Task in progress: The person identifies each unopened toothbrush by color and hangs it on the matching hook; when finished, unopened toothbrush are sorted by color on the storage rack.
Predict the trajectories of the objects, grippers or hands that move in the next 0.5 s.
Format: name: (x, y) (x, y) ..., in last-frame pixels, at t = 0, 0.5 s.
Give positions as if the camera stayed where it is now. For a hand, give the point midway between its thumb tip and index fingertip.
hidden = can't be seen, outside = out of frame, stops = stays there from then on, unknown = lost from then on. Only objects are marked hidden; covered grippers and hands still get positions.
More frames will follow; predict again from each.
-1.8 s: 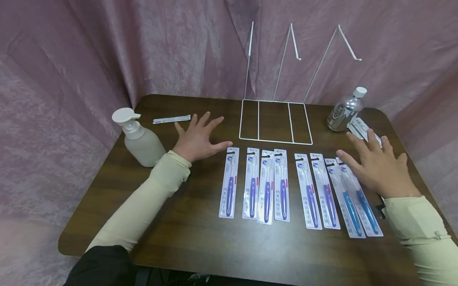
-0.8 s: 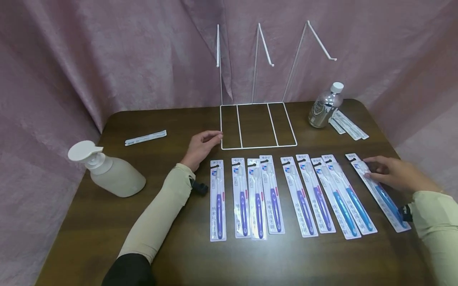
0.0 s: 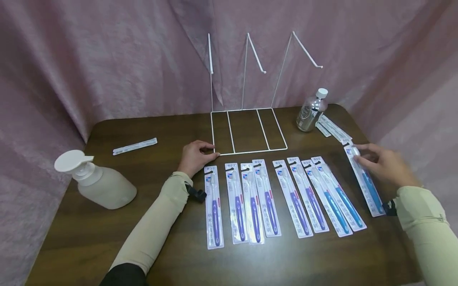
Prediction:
packaged blue toothbrush: (364, 180) (322, 109)
right hand: (350, 153) (327, 84)

